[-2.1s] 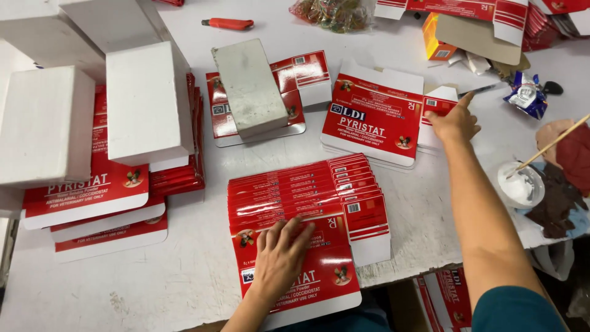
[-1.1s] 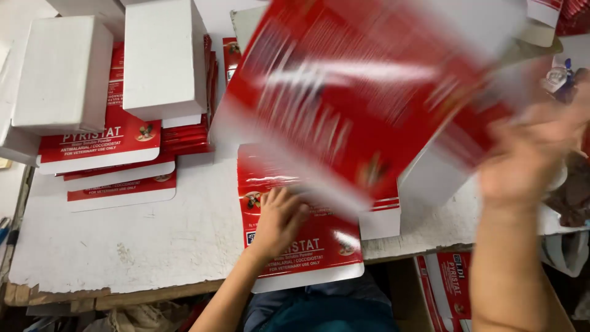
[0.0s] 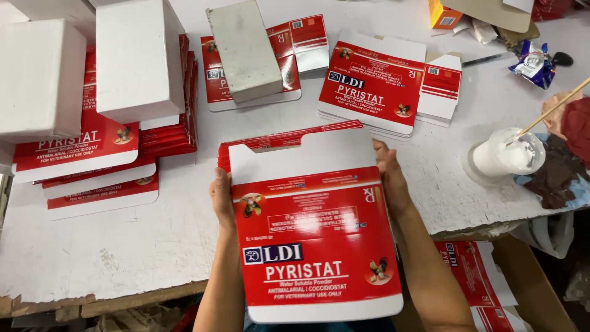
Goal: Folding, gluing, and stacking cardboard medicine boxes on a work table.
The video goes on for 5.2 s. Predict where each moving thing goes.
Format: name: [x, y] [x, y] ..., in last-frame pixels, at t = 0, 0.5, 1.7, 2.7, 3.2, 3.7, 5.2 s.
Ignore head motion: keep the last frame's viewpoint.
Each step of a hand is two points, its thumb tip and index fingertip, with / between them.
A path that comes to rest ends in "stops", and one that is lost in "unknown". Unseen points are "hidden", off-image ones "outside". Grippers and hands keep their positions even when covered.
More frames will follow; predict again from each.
red and white Pyristat carton: [313, 229] [303, 212] [304, 205] [305, 209] [303, 207] [303, 209] [299, 221]
left hand: [218, 172]/[237, 187] [278, 204]/[246, 171] [285, 209]/[239, 171] [284, 210]/[242, 175] [287, 211]/[242, 176] [283, 210]/[239, 177] [291, 207]/[250, 174]
right hand: [394, 155]/[367, 139] [365, 171]/[380, 126] [482, 167]/[508, 148] [391, 174]/[401, 142] [362, 169]/[370, 142] [266, 197]/[261, 175] [327, 196]/[316, 184]

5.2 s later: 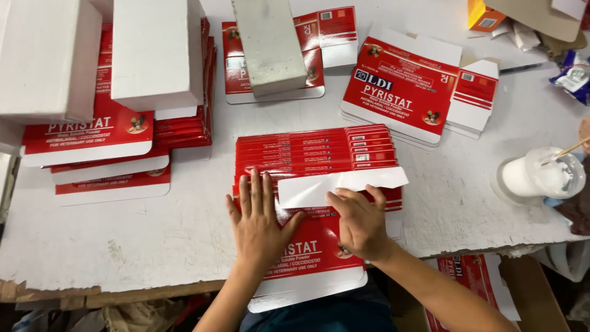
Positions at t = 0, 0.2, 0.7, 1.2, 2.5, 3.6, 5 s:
red and white Pyristat carton: [413, 85] [413, 85] [413, 85] [413, 85] [294, 225] [318, 222] [315, 219]
left hand: [303, 213]/[262, 175] [301, 215]/[255, 169] [273, 187]/[252, 176] [313, 211]/[298, 175] [272, 213]/[269, 185] [294, 223]/[250, 179] [290, 224]/[249, 183]
right hand: [344, 206]/[334, 195] [403, 165]/[444, 135] [376, 174]/[386, 145] [376, 171]/[396, 143] [404, 176]/[456, 128] [413, 189]/[463, 148] [466, 190]/[476, 161]

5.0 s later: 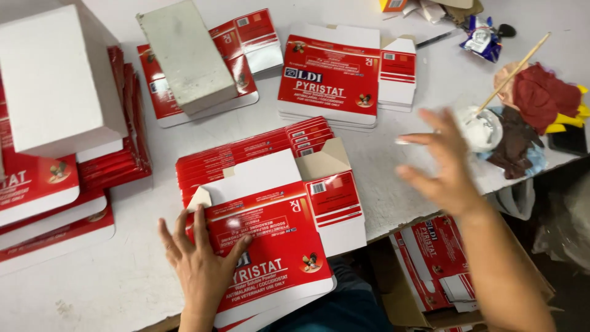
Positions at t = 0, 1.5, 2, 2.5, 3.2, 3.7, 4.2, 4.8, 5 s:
red and white Pyristat carton: [272, 231] [254, 248] [274, 247] [261, 245] [274, 249] [261, 246] [269, 261] [266, 250] [265, 250]
left hand: [248, 242]/[196, 211] [198, 246]/[186, 219] [201, 228]/[209, 228] [255, 234]/[200, 210] [235, 224]/[181, 199] [229, 217]/[171, 199] [227, 226]/[216, 234] [287, 237]/[265, 200] [233, 254]/[183, 231]
right hand: [399, 172]/[402, 143] [321, 173]/[344, 132] [322, 184]/[320, 153] [284, 181]/[268, 162] [362, 168]/[370, 126] [322, 184]/[336, 148] [335, 204]/[327, 176] [320, 180]/[332, 149] [319, 179]/[338, 146]

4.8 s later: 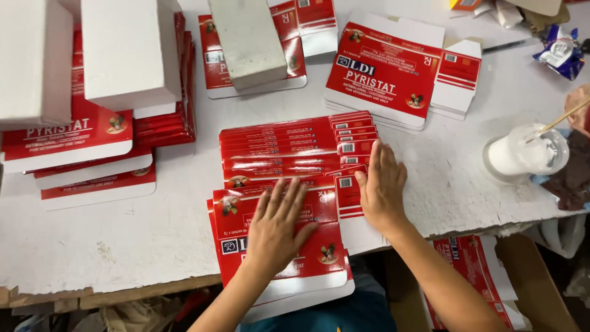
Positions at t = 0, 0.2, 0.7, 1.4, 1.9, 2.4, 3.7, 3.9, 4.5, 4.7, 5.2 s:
red and white Pyristat carton: [395, 68] [395, 68] [395, 68] [395, 68] [395, 68] [395, 68] [395, 68] [395, 68] [395, 68] [395, 71] [441, 38]
left hand: [316, 224]/[300, 184] [261, 230]/[218, 200] [270, 216]/[236, 176] [317, 228]/[296, 186] [318, 233]/[294, 190] [317, 242]/[274, 200] [348, 178]/[337, 182] [335, 177]/[326, 163] [307, 229]/[287, 191] stops
right hand: [357, 173]/[376, 143] [357, 172]/[384, 141] [352, 164]/[392, 126] [351, 165]/[399, 129] [394, 157]/[421, 128] [391, 196]/[440, 147] [373, 172]/[393, 141] [372, 166]/[397, 137] [424, 99]/[481, 76] [437, 85]/[505, 63] [584, 32]/outside

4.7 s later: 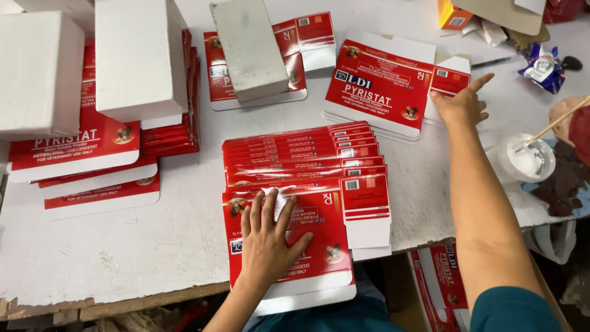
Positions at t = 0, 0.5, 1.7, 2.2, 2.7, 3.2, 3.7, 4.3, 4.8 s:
red and white Pyristat carton: [392, 83] [435, 54] [316, 224] [313, 221] [312, 222] [313, 225] [311, 224] [305, 227] [290, 224]
left hand: [310, 236]/[292, 198] [311, 237]/[289, 197] [284, 217]/[244, 179] [288, 224]/[243, 184] [289, 226]/[245, 186] [287, 229]/[246, 189] [288, 227]/[247, 191] [287, 225]/[243, 192] [237, 223]/[237, 196]
right hand: [432, 97]/[496, 76] [564, 49]/outside [381, 183]/[410, 135] [499, 166]/[529, 158] [504, 173]/[523, 157] [461, 194]/[464, 169] [388, 189]/[396, 168] [264, 208]/[257, 185] [363, 172]/[387, 140]

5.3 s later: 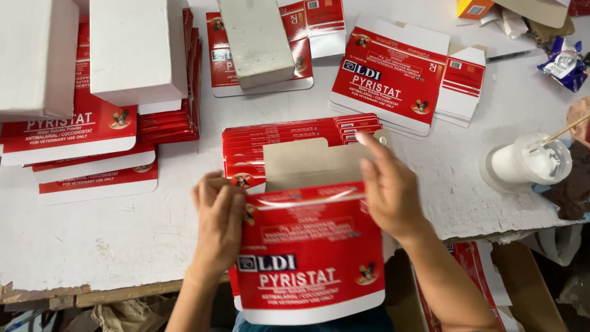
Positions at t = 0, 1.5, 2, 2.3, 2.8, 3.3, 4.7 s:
red and white Pyristat carton: [309, 235] [297, 229] [298, 227] [295, 227] hidden hidden hidden
red and white Pyristat carton: [400, 74] [400, 74] [401, 75] [418, 55] [282, 224] [300, 256] [309, 219]
left hand: [240, 195]/[244, 200] [294, 214]/[255, 176] [318, 225]/[308, 187] [315, 222]/[305, 186] [232, 217]/[227, 208] [217, 202]/[222, 189] [285, 220]/[234, 184]
right hand: [365, 164]/[364, 133] [364, 170]/[382, 137] [447, 84]/[509, 51] [501, 37]/outside [379, 184]/[419, 134] [387, 189]/[388, 160] [267, 206]/[255, 185]

